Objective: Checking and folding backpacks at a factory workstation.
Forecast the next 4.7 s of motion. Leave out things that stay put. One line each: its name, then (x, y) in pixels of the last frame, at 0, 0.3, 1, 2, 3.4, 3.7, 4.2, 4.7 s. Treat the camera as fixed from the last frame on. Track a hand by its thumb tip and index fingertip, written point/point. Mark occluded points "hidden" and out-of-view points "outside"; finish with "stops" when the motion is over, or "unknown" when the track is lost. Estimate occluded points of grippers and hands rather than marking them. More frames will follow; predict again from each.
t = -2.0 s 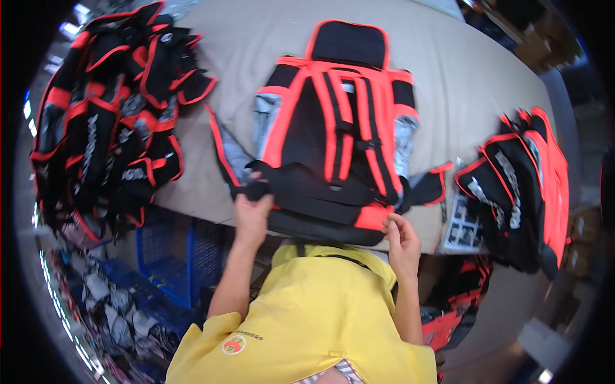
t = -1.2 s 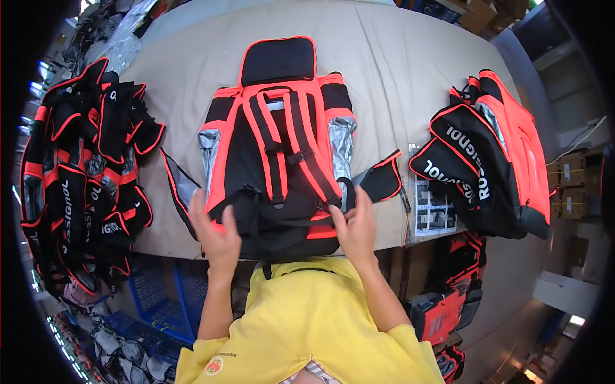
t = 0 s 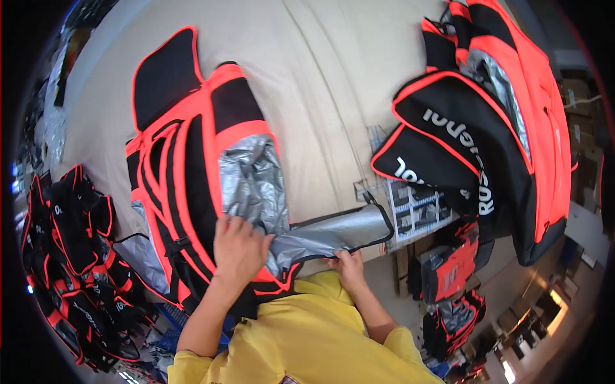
neon red and black Rossignol backpack: (204, 187) (215, 190) (206, 203) (190, 201) (190, 249) (181, 250) (184, 236) (191, 244)
left hand: (271, 239)/(258, 238) (248, 236)/(237, 248) (239, 231)/(228, 240) (252, 201)/(256, 207) (195, 326)/(173, 322) (200, 307)/(186, 295) (196, 305)/(191, 300) (154, 248)/(156, 238)
right hand: (334, 250)/(334, 241) (333, 232)/(326, 234) (330, 249)/(328, 252) (335, 253)/(331, 255) (342, 258)/(344, 252) (292, 277)/(278, 267) (290, 278)/(296, 267) (256, 286)/(262, 269)

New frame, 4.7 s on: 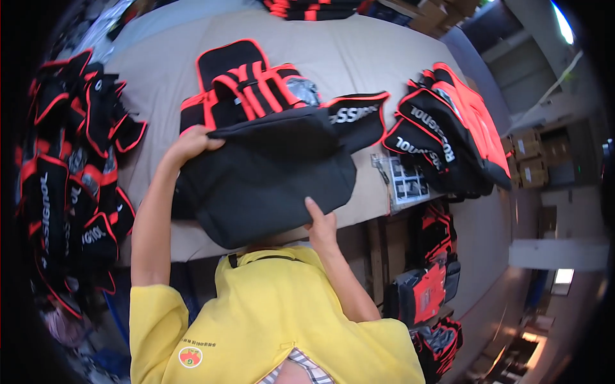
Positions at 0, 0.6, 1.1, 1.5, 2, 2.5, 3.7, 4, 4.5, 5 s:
neon red and black Rossignol backpack: (261, 154) (272, 126) (210, 111) (228, 136) (258, 140) (266, 137) (237, 144) stops
small black thread snips: (381, 172) (381, 172) (381, 172) (381, 172) (381, 172) hidden (260, 206) (260, 204) (259, 201) (260, 199)
left hand: (225, 142)/(224, 141) (244, 120)/(240, 120) (282, 207)/(282, 217) (183, 203)/(188, 210) (223, 202)/(217, 186) (238, 184)/(234, 166) (234, 215)/(241, 212) (238, 215)/(244, 213) stops
right hand: (309, 201)/(311, 195) (325, 161)/(333, 143) (277, 132)/(237, 106) (264, 205)/(259, 182) (314, 193)/(325, 174) (320, 192)/(330, 175) (251, 207)/(252, 196) (249, 206)/(251, 197) stops

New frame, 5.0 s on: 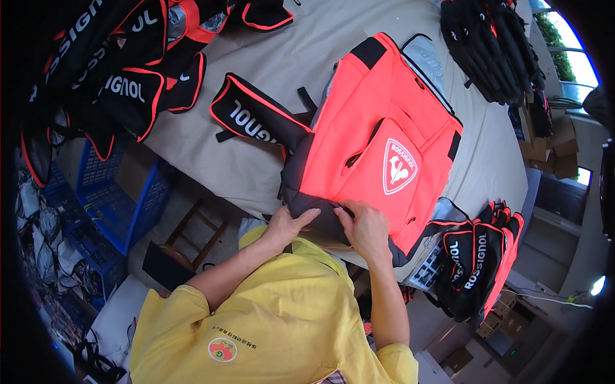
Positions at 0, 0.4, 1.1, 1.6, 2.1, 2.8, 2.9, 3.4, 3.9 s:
small black thread snips: (343, 208) hidden hidden (333, 199) (353, 212) (345, 209) hidden hidden hidden
right hand: (339, 210)/(344, 206) (345, 210)/(347, 205) (337, 209)/(344, 205) (329, 202)/(338, 201) (348, 213)/(355, 210) (342, 211)/(350, 206) (341, 209)/(348, 206) (338, 211)/(341, 209) (372, 229)/(372, 223)

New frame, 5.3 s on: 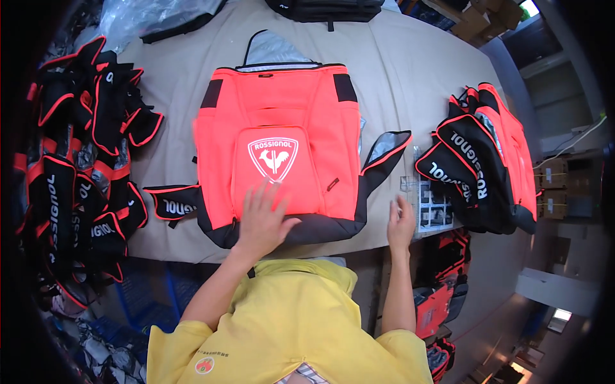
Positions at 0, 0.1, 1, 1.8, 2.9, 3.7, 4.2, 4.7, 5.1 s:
neon red and black Rossignol backpack: (279, 154) (279, 153) (284, 152) (276, 171) (278, 156) (271, 151) (268, 149) (275, 145) (280, 137)
left hand: (293, 218)/(284, 197) (305, 223)/(298, 194) (233, 192)/(231, 178) (244, 251)/(251, 242) (307, 238)/(289, 229) (317, 247)/(300, 242) (260, 192)/(260, 167) (279, 168)/(274, 148) (292, 167)/(291, 165)
right hand: (389, 208)/(395, 199) (357, 197)/(358, 186) (300, 195)/(304, 182) (331, 238)/(324, 234) (290, 182)/(288, 178) (286, 139)/(290, 134) (294, 225)/(298, 221) (293, 261)/(297, 249) (289, 197)/(287, 190)

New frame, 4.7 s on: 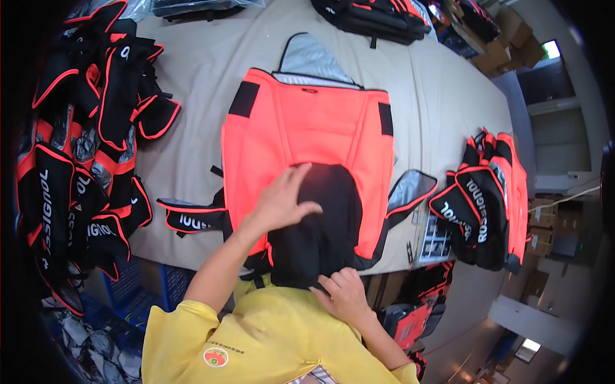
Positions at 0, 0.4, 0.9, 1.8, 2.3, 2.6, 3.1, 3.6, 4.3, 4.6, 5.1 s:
neon red and black Rossignol backpack: (307, 173) (307, 158) (310, 159) (307, 160) (306, 163) (310, 163) (304, 157) (306, 161) (302, 166) (310, 176) (306, 181)
left hand: (308, 196)/(304, 174) (324, 199)/(324, 197) (310, 210)/(310, 189) (306, 148)/(293, 133) (306, 148)/(294, 134) (317, 148)/(310, 122) (344, 129)/(333, 110) (344, 132)/(330, 123) (325, 199)/(303, 199) (315, 207)/(295, 206) (306, 200)/(290, 201)
right hand: (315, 290)/(321, 280) (305, 218)/(302, 209) (319, 218)/(321, 209) (307, 122)/(315, 124) (385, 109)/(392, 113) (323, 126)/(328, 125) (328, 100)/(335, 97) (324, 102)/(334, 102) (344, 211)/(351, 198) (329, 219)/(340, 212) (302, 206)/(312, 207)

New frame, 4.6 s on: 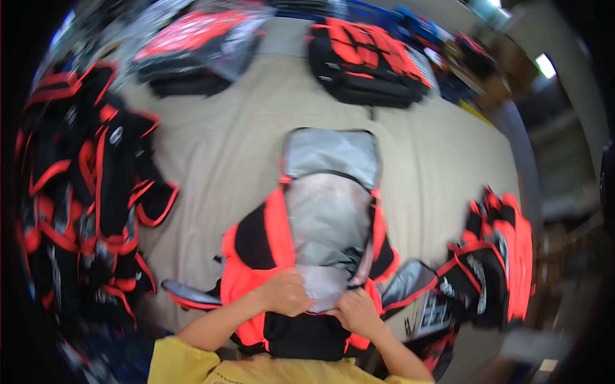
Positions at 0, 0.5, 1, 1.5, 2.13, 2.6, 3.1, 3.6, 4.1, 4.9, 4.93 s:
neon red and black Rossignol backpack: (309, 274) (307, 275) (307, 273) (309, 280) (311, 271) (309, 259) (311, 258) (303, 263) (319, 276) (320, 266) (320, 265)
left hand: (314, 305)/(295, 303) (306, 294)/(290, 295) (307, 296)/(292, 295) (309, 292)/(293, 292) (312, 276)/(296, 279) (307, 201)/(298, 180) (298, 213)/(292, 189) (302, 208)/(296, 190) (302, 208)/(300, 191) (351, 219)/(357, 199) (351, 232)/(360, 213)
right hand: (328, 312)/(338, 307) (302, 297)/(312, 297) (341, 332)/(333, 327) outside (348, 205)/(361, 187) (346, 212)/(360, 196) (344, 217)/(354, 204) (347, 216)/(356, 203) (399, 285)/(404, 272) (315, 342)/(323, 328) (315, 340)/(323, 327)

